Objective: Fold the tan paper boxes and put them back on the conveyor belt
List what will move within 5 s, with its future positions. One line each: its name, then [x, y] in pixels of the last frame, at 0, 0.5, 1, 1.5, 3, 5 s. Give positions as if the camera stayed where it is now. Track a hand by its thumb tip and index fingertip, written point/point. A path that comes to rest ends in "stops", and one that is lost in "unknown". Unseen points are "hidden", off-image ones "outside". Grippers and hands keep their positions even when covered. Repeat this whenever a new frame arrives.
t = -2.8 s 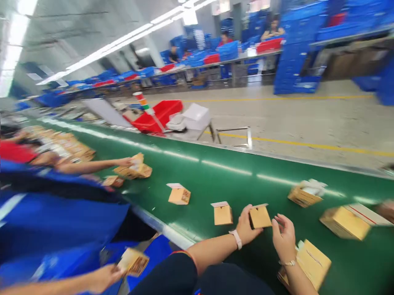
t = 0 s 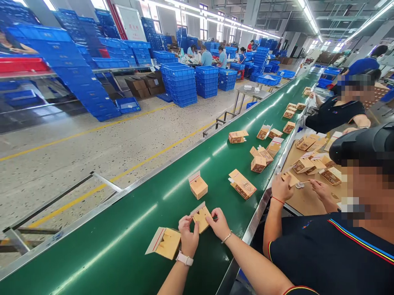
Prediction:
tan paper box: [201, 217] [208, 205] [214, 195] [214, 195] [214, 195] hidden
tan paper box: [242, 184] [242, 184] [244, 169] [203, 242] [151, 230] hidden
left hand: [195, 221]/[188, 217] [210, 205]/[205, 201] [219, 255]/[218, 248] [213, 258]/[204, 233] [166, 222]/[157, 215] outside
right hand: [206, 218]/[211, 218] [212, 204]/[214, 203] [240, 169]/[249, 164] [220, 238]/[207, 226] [216, 224]/[226, 206] unknown

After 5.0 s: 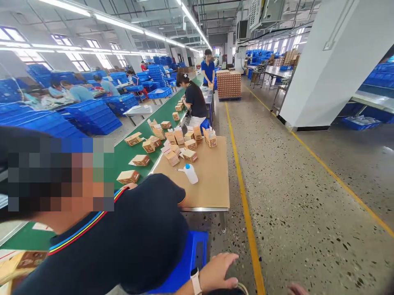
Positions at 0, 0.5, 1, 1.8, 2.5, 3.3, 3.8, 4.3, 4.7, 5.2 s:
tan paper box: [211, 138] [211, 138] [210, 146] [211, 156] [205, 166] [201, 174] [201, 174] hidden hidden hidden
tan paper box: hidden hidden [194, 148] [194, 148] [207, 156] [212, 172] [213, 174] hidden hidden hidden
tan paper box: hidden hidden [159, 131] [159, 131] [159, 131] [159, 131] [159, 131] [159, 131] [159, 131] [166, 124]
left hand: [239, 284]/[243, 258] [226, 177]/[216, 172] [217, 161]/[208, 163] [211, 174]/[208, 179] [213, 185]/[201, 192] [211, 173]/[207, 178] [223, 176]/[223, 183] [218, 142]/[219, 147] [174, 132]/[162, 134] [172, 134]/[166, 136]

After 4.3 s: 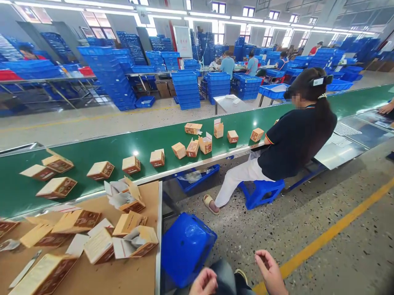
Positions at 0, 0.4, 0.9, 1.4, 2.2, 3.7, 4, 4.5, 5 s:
tan paper box: [206, 144] [206, 144] [212, 144] [209, 140] [223, 108] stops
tan paper box: [193, 148] [193, 148] [193, 148] [193, 148] [205, 145] [213, 141] [216, 142] [220, 119] [220, 119]
tan paper box: [193, 129] [193, 129] [193, 129] [193, 129] [193, 129] [193, 129] [211, 129] [210, 137] [210, 146]
left hand: [212, 263]/[211, 266] [208, 158]/[198, 149] [212, 157]/[206, 152] [208, 153]/[206, 153] [205, 156]/[201, 149] [213, 149]/[210, 147] [207, 126]/[207, 123] [211, 135]/[209, 129] [201, 143]/[204, 142]
right hand: [252, 254]/[252, 256] [229, 184]/[228, 188] [211, 158]/[210, 152] [209, 155]/[213, 156] [213, 144]/[215, 139] [215, 147]/[219, 149] [217, 148]/[221, 151] [211, 138]/[213, 134] [205, 146]/[212, 138]

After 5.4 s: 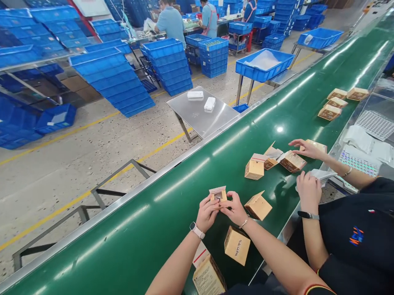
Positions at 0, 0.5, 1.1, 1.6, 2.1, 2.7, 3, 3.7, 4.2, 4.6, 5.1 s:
tan paper box: [259, 206] [259, 206] [259, 206] [259, 206] [259, 206] [259, 206] [208, 178] [234, 163] [234, 163] [234, 163] [239, 154]
tan paper box: [218, 197] [224, 192] [206, 193] [163, 221] [172, 210] [172, 210] [172, 210] [172, 210] [172, 210] [172, 210] [210, 179]
tan paper box: [272, 157] [272, 157] [267, 157] [191, 186] [198, 207] [198, 207] [198, 207] [222, 186] [226, 180] [228, 177] [236, 176]
left hand: [215, 208]/[217, 207] [227, 198]/[223, 186] [207, 200]/[203, 194] [166, 230]/[158, 224] [180, 250]/[174, 247] [185, 201]/[182, 197] [158, 220]/[136, 196] [223, 204]/[218, 192] [223, 182]/[217, 180] [231, 174]/[225, 171] [216, 189]/[200, 176]
right hand: [216, 210]/[219, 205] [260, 202]/[259, 198] [270, 151]/[273, 160] [205, 199]/[203, 199] [248, 188]/[246, 182] [234, 173]/[234, 172] [222, 185]/[205, 168] [234, 189]/[226, 176] [227, 179]/[227, 182] [271, 186]/[267, 178] [246, 165]/[236, 151]

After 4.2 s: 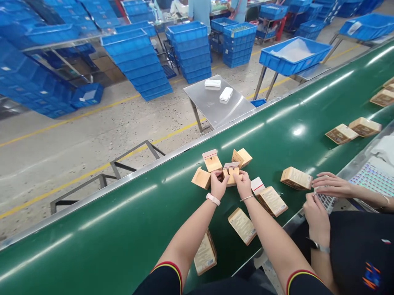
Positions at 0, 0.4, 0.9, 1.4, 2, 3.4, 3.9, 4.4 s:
tan paper box: [243, 157] [243, 157] [249, 150] [246, 166] [236, 156] hidden hidden hidden
tan paper box: [201, 178] [201, 178] [217, 168] [219, 176] [180, 191] hidden hidden hidden
tan paper box: [231, 174] [234, 171] [242, 171] [234, 178] [202, 189] hidden hidden hidden
left hand: [228, 175]/[223, 172] [237, 169]/[232, 165] [220, 181]/[206, 165] [221, 188]/[211, 170] [190, 207]/[174, 191] unknown
right hand: [232, 173]/[232, 176] [277, 187]/[274, 179] [254, 162]/[246, 147] [239, 167]/[243, 167] [231, 162]/[239, 152] unknown

